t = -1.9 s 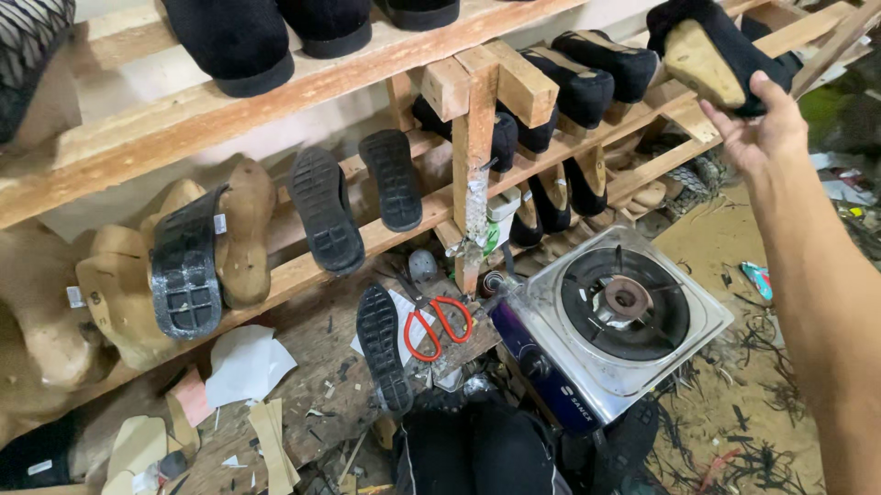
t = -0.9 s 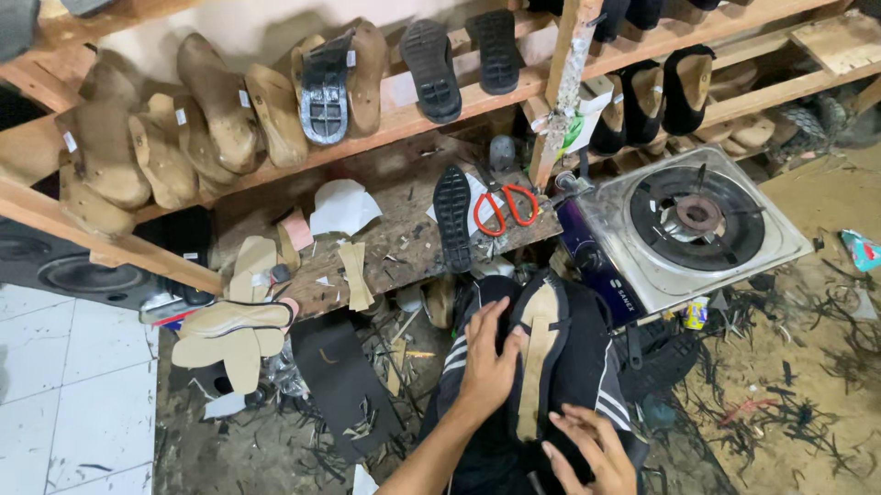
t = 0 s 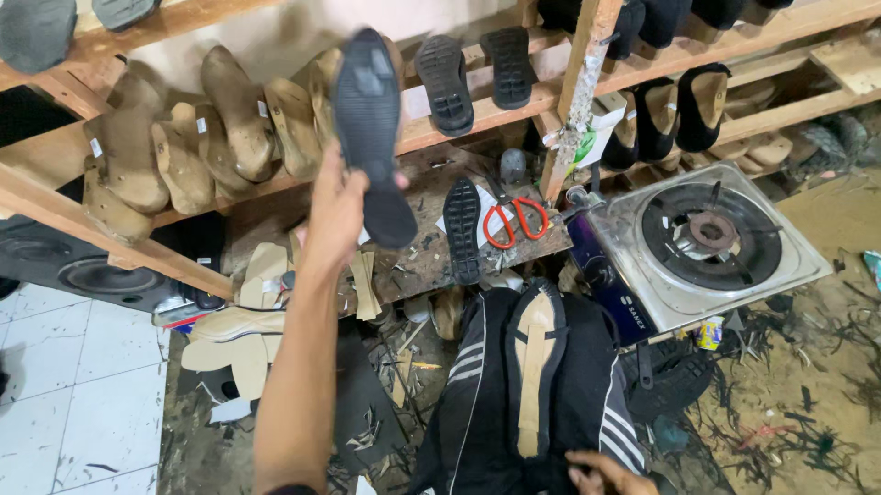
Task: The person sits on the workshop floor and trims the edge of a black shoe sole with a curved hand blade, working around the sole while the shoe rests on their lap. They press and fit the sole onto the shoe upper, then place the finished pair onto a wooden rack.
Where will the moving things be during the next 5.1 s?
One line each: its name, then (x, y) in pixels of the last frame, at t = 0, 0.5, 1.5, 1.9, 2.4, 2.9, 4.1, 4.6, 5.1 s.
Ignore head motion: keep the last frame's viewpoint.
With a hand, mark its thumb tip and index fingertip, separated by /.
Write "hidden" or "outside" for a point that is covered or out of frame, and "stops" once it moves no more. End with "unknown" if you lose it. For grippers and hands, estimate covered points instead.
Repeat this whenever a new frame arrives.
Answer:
black shoe upper on wooden last: (534, 368) (532, 333) (526, 385) (491, 350) (461, 335) (443, 326) (469, 337) (446, 362) (436, 352)
black rubber sole: (370, 135) (567, 307) (592, 344) (696, 389) (557, 363) (494, 367) (491, 373) (447, 372) (431, 363)
left hand: (368, 159)/(368, 107) (553, 379)/(558, 326) (536, 344)/(536, 318) (487, 341)/(477, 298) (440, 300)/(450, 274) (458, 335)/(458, 280) (462, 336)/(468, 308) (409, 322)/(421, 301) (392, 315)/(404, 294)
right hand: (564, 451)/(558, 430) (567, 381)/(601, 314) (647, 344)/(579, 316) (618, 399)/(615, 348) (551, 387)/(548, 361) (509, 371)/(499, 345) (504, 378)/(495, 356) (466, 388)/(472, 404) (450, 369)/(468, 395)

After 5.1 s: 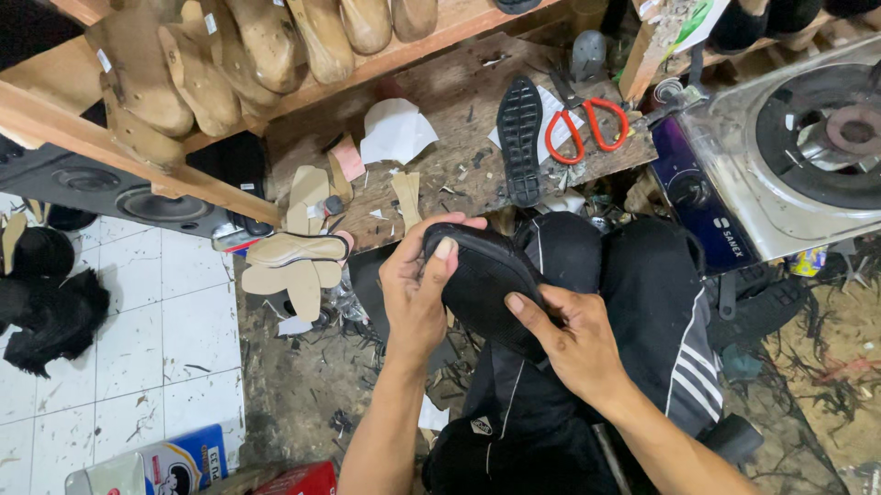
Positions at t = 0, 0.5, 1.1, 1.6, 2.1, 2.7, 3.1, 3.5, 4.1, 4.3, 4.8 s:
black shoe upper on wooden last: (498, 282) (512, 245) (486, 271) (482, 284) (485, 276) (550, 257) (634, 322) (616, 365) (624, 363) stops
black rubber sole: (490, 292) (518, 241) (481, 278) (474, 289) (478, 281) (550, 286) (635, 352) (619, 396) (623, 384) (623, 382) (624, 377)
left hand: (448, 242)/(460, 217) (406, 185)/(478, 159) (454, 230)/(455, 203) (442, 242)/(443, 214) (484, 274)/(455, 234) (519, 276)/(472, 227) (553, 382)/(520, 341) (604, 395)/(584, 344) (612, 370)/(594, 345) stops
right hand: (513, 300)/(533, 327) (542, 233)/(528, 249) (505, 294)/(505, 302) (498, 293)/(524, 318) (506, 288)/(533, 319) (642, 354)/(634, 335) (693, 355)/(715, 319) (639, 383)/(668, 342) (639, 375)/(662, 336) (638, 377)/(660, 336) (635, 368)/(663, 327)

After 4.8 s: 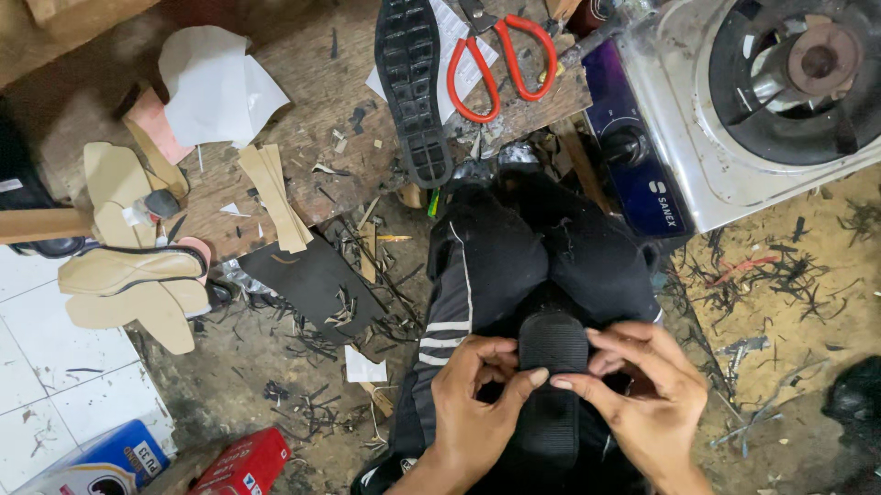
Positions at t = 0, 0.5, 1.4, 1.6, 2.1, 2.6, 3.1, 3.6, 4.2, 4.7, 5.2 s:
black shoe upper on wooden last: (551, 368) (547, 391) (579, 408) (601, 448) (524, 377) (491, 330) (468, 318) (475, 317) (488, 318) (484, 329) (502, 334)
black rubber sole: (551, 388) (549, 413) (579, 458) outside (518, 422) (488, 367) (472, 352) (491, 346) (513, 346) (508, 358) (524, 363)
left hand: (538, 371)/(512, 348) (557, 399)/(516, 314) (598, 489)/(571, 383) outside (547, 436)/(534, 405) (484, 385)/(459, 336) (464, 343)/(438, 317) (503, 357)/(489, 303) (515, 347)/(503, 298) (571, 360)/(575, 315) (593, 376)/(598, 328)
right hand: (562, 374)/(592, 330) (570, 409)/(567, 283) (581, 493)/(687, 412) (614, 456)/(713, 426) (541, 409)/(567, 378) (517, 359)/(545, 344) (487, 340)/(510, 322) (543, 350)/(560, 346) (566, 357)/(585, 331) (587, 362)/(602, 349) (616, 364)/(634, 352)

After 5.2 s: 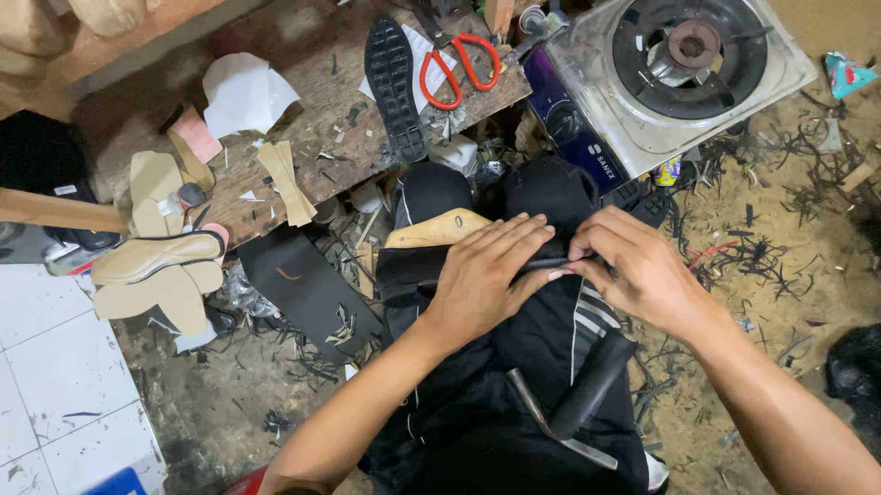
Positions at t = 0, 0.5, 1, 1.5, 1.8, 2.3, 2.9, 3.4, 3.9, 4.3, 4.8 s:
black shoe upper on wooden last: (475, 254) (479, 256) (483, 254) (503, 227) (478, 229) (451, 269) (451, 275) (455, 270) (459, 265) (466, 268) (473, 254)
black rubber sole: (496, 278) (506, 278) (509, 278) (533, 246) (483, 257) (446, 310) (450, 310) (452, 311) (453, 305) (457, 308) (462, 298)
left hand: (553, 277)/(547, 229) (553, 275)/(543, 238) (554, 275)/(546, 234) (545, 254)/(538, 199) (483, 253)/(462, 192) (465, 318)/(450, 258) (447, 315)/(433, 281) (457, 328)/(443, 280) (443, 317)/(431, 281) (454, 326)/(439, 281) (459, 309)/(441, 274)
right hand: (572, 271)/(582, 252) (570, 279)/(571, 236) (565, 270)/(564, 239) (547, 256)/(574, 187) (486, 266)/(529, 172) (462, 304)/(476, 283) (449, 314)/(470, 289) (467, 313)/(468, 300) (455, 318)/(467, 287) (471, 312)/(473, 302) (474, 306)/(475, 292)

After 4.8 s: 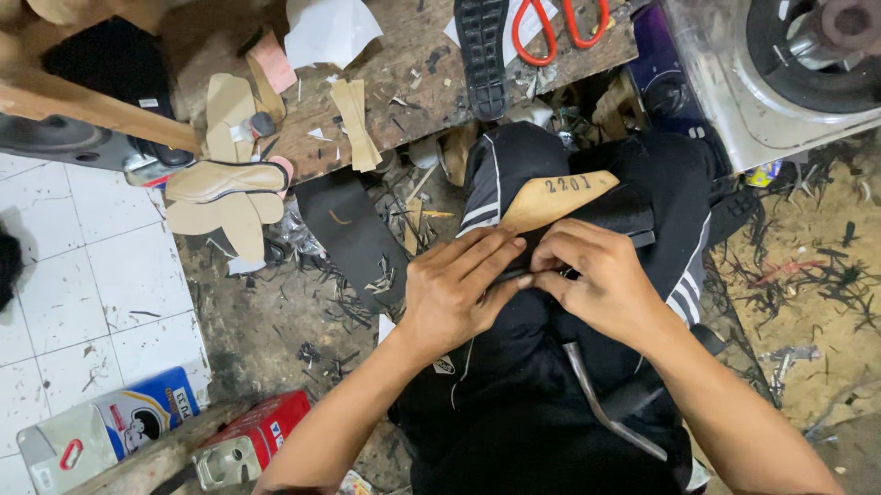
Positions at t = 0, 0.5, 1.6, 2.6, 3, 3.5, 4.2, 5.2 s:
black shoe upper on wooden last: (551, 227) (573, 223) (571, 213) (581, 220) (570, 229) stops
black rubber sole: (530, 271) (564, 258) (580, 249) (587, 247) (575, 260) (581, 257) (577, 255) (570, 259)
left hand: (525, 282)/(515, 243) (513, 257)/(509, 218) (601, 253)/(578, 239) (615, 247)/(590, 238) (576, 275)/(560, 258) (581, 263)/(566, 251) (565, 272)/(557, 245) (567, 266)/(550, 245)
right hand: (539, 282)/(545, 267) (615, 277)/(633, 209) (642, 258)/(647, 230) (636, 247)/(630, 194) (604, 266)/(617, 248) (608, 252)/(624, 238) (604, 254)/(609, 228) (584, 250)/(594, 229)

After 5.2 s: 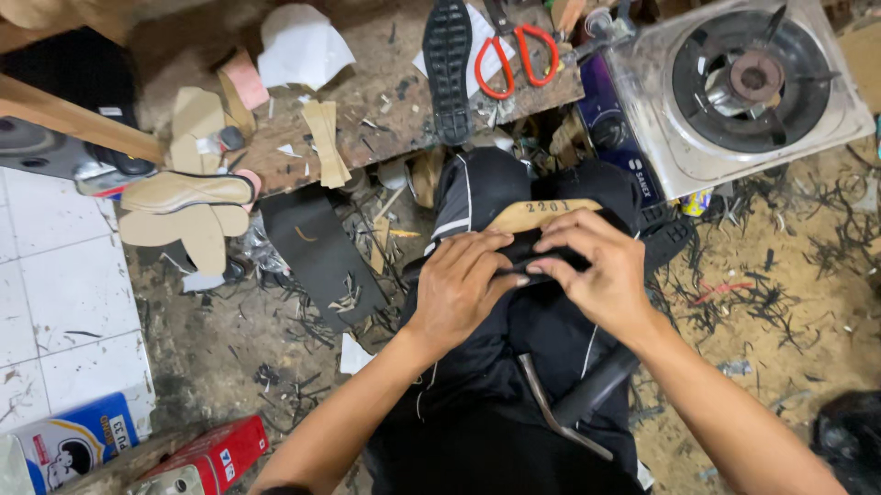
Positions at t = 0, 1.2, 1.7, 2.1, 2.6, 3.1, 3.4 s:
black rubber sole: (523, 274) (517, 289) (524, 287) (525, 280) (531, 284) (541, 272) (541, 275)
left hand: (520, 280)/(505, 260) (500, 292)/(491, 260) (515, 290)/(506, 252) (517, 284)/(507, 249) (538, 299)/(527, 245) (558, 273)/(543, 233) (564, 279)/(546, 231)
right hand: (535, 266)/(544, 247) (508, 292)/(519, 265) (524, 290)/(536, 268) (528, 291)/(527, 224) (576, 306)/(580, 232) (583, 288)/(591, 231) (583, 293)/(591, 230)

